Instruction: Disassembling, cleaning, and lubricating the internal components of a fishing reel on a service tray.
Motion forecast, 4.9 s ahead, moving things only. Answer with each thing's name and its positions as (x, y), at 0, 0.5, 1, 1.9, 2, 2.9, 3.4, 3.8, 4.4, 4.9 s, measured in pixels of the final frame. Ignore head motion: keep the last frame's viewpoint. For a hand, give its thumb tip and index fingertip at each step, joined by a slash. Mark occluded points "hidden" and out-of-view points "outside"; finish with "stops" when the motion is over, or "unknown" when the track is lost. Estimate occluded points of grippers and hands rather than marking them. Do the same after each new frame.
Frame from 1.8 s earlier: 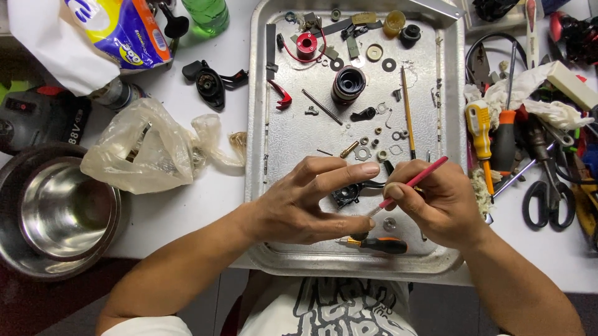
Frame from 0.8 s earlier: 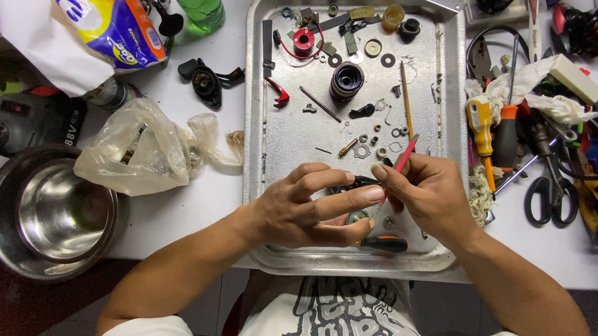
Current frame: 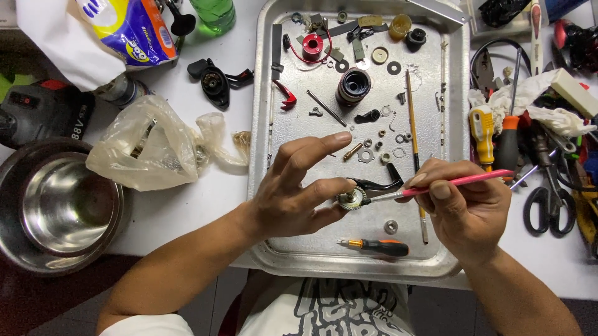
pink-handled brush: (435, 188) (433, 191) (434, 182) (430, 207) (430, 206) (442, 194) (435, 204) (437, 217) stops
left hand: (353, 201)/(347, 186) (352, 200)/(346, 186) (351, 196)/(345, 186) (346, 188)/(340, 184) (346, 188)/(340, 184) (349, 192)/(339, 184) (344, 185)/(341, 182) (342, 186)/(343, 180) (346, 192)/(340, 181) (347, 191)/(341, 181)
right hand: (436, 187)/(423, 184) (425, 187)/(420, 190) (436, 181)/(428, 182) (418, 205)/(418, 200) (417, 203)/(419, 202) (442, 189)/(437, 191) (430, 204)/(420, 196) (439, 217)/(420, 207) (437, 220)/(425, 210) (434, 220)/(414, 210)

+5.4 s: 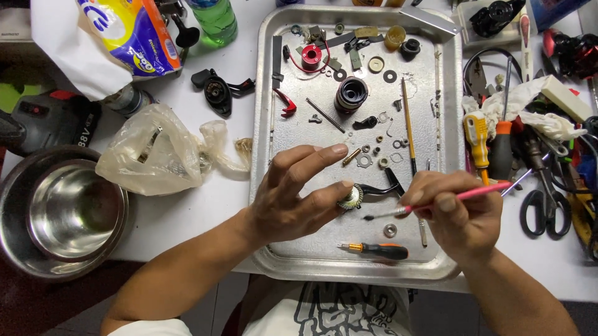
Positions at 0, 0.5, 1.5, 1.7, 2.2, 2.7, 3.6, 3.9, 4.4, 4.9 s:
pink-handled brush: (435, 201) (437, 196) (439, 197) (431, 199) (428, 212) (424, 213) (421, 243) (427, 236) (429, 193) (452, 220)
round metal drive gear: (349, 197) (351, 203) (357, 215) (357, 213) (357, 216) (358, 217) (361, 219) (361, 220) (365, 233) (357, 212)
left hand: (350, 196)/(347, 185) (347, 198)/(347, 192) (359, 201)/(362, 205) (360, 207)/(365, 205) (358, 205)/(365, 200) (367, 211)/(364, 193) (367, 212)/(365, 187) (368, 213)/(364, 192) (363, 239)/(364, 244) (352, 206)/(356, 200)
right hand: (440, 201)/(417, 204) (446, 190)/(426, 194) (443, 196)/(424, 195) (432, 197)/(416, 197) (422, 214)/(405, 211) (416, 217)/(401, 218) (405, 244)/(395, 238) (411, 236)/(399, 234) (428, 197)/(420, 191) (438, 221)/(432, 211)

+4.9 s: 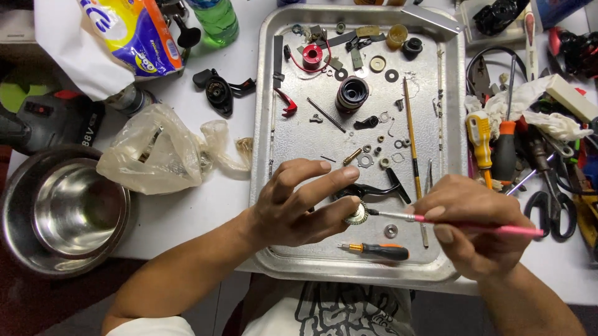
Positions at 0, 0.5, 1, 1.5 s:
pink-handled brush: (451, 222) (418, 241) (422, 240) (416, 234)
round metal drive gear: (355, 213) (351, 203) stops
left hand: (351, 207)/(354, 201) (352, 206)/(345, 188) stops
right hand: (436, 222)/(431, 213) (405, 237)/(397, 229) (402, 234)/(397, 227) (407, 237)/(402, 216)

